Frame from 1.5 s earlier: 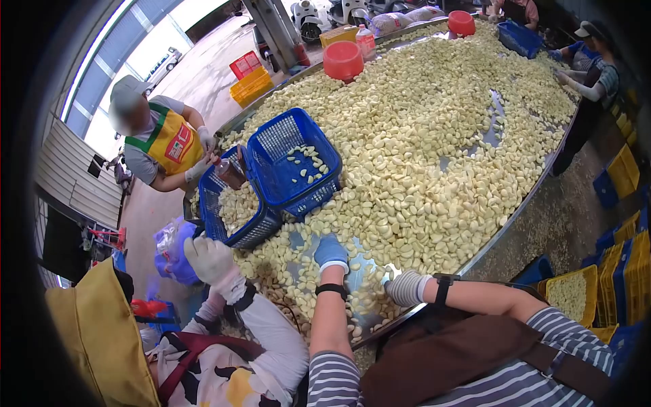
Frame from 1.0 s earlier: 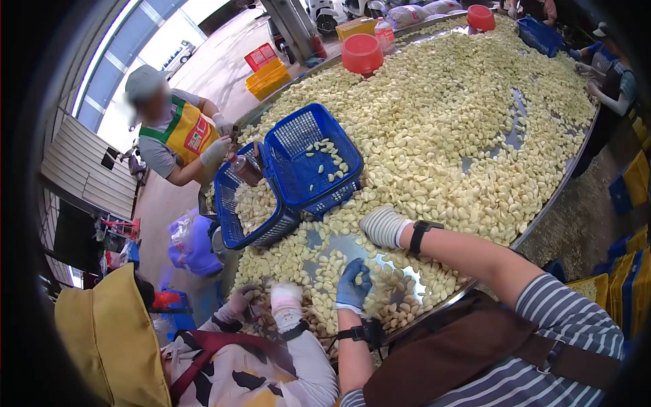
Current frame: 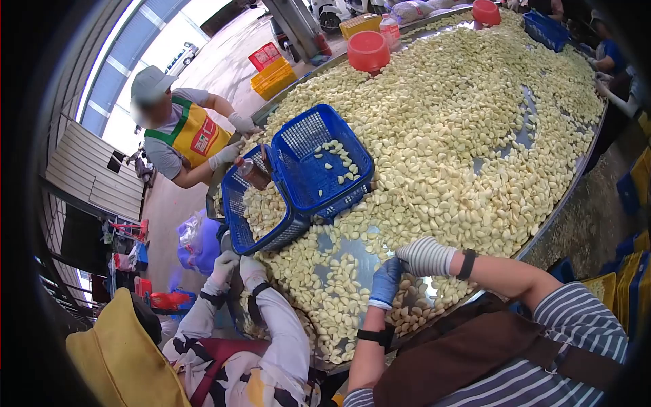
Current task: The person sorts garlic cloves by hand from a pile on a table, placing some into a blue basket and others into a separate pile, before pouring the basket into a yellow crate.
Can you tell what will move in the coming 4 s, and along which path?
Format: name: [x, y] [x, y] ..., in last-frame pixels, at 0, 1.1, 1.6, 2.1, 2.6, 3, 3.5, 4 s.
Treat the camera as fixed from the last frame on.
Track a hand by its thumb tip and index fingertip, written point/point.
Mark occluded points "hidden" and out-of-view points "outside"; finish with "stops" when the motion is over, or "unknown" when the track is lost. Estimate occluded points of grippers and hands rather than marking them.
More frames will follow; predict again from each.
handful of peeled garlic cloves: hidden hidden [359, 266] [357, 271] [356, 275] [371, 283] [359, 304] hidden
left hand: [395, 258]/[396, 263] [391, 250]/[382, 251] [347, 252]/[352, 253] [359, 246]/[352, 243] [343, 266]/[351, 262] [357, 273]/[367, 268] [355, 289]/[358, 291] [371, 297]/[373, 297]
right hand: [408, 262]/[408, 259] [421, 255]/[423, 252] [400, 203]/[400, 198] [402, 209]/[402, 202] [362, 234]/[364, 230] [371, 232]/[372, 228] [386, 254]/[387, 251] [371, 269]/[375, 267]

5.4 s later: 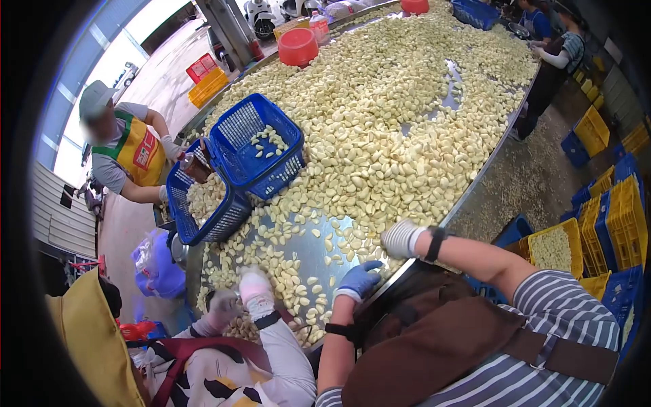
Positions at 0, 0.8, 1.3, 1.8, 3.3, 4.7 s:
left hand: [376, 275]/[373, 264] [329, 292]/[324, 295] [371, 271]/[366, 274] [307, 295]/[300, 293] [308, 231]/[317, 219] [353, 240]/[348, 233]
right hand: [394, 249]/[395, 245] [374, 233]/[371, 232] [371, 246]/[367, 242] [363, 233]/[365, 236] [395, 220]/[400, 217] [343, 216]/[342, 214]

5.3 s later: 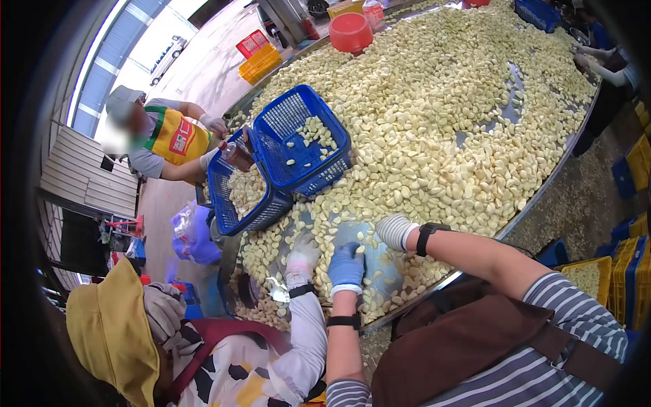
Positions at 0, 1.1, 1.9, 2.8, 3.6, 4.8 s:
left hand: [359, 254]/[353, 247] [397, 253]/[399, 260] [435, 278]/[440, 263] [350, 275]/[349, 271] [370, 279]/[365, 275] [419, 232]/[421, 223]
right hand: [388, 236]/[386, 232] [395, 260]/[408, 252] [490, 275]/[505, 266] [403, 264]/[402, 262] [382, 292]/[384, 284] [469, 186]/[466, 183]

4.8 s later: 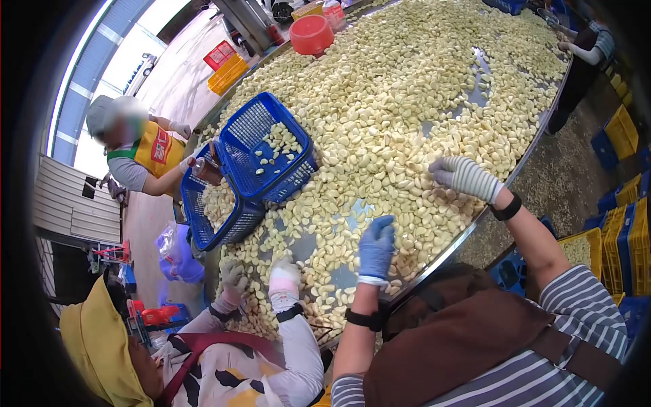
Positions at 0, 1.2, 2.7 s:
left hand: [389, 227]/[391, 218] [364, 248]/[361, 248] [313, 265]/[311, 257]
right hand: [436, 175]/[434, 172] [365, 251]/[365, 247] [400, 238]/[400, 232]

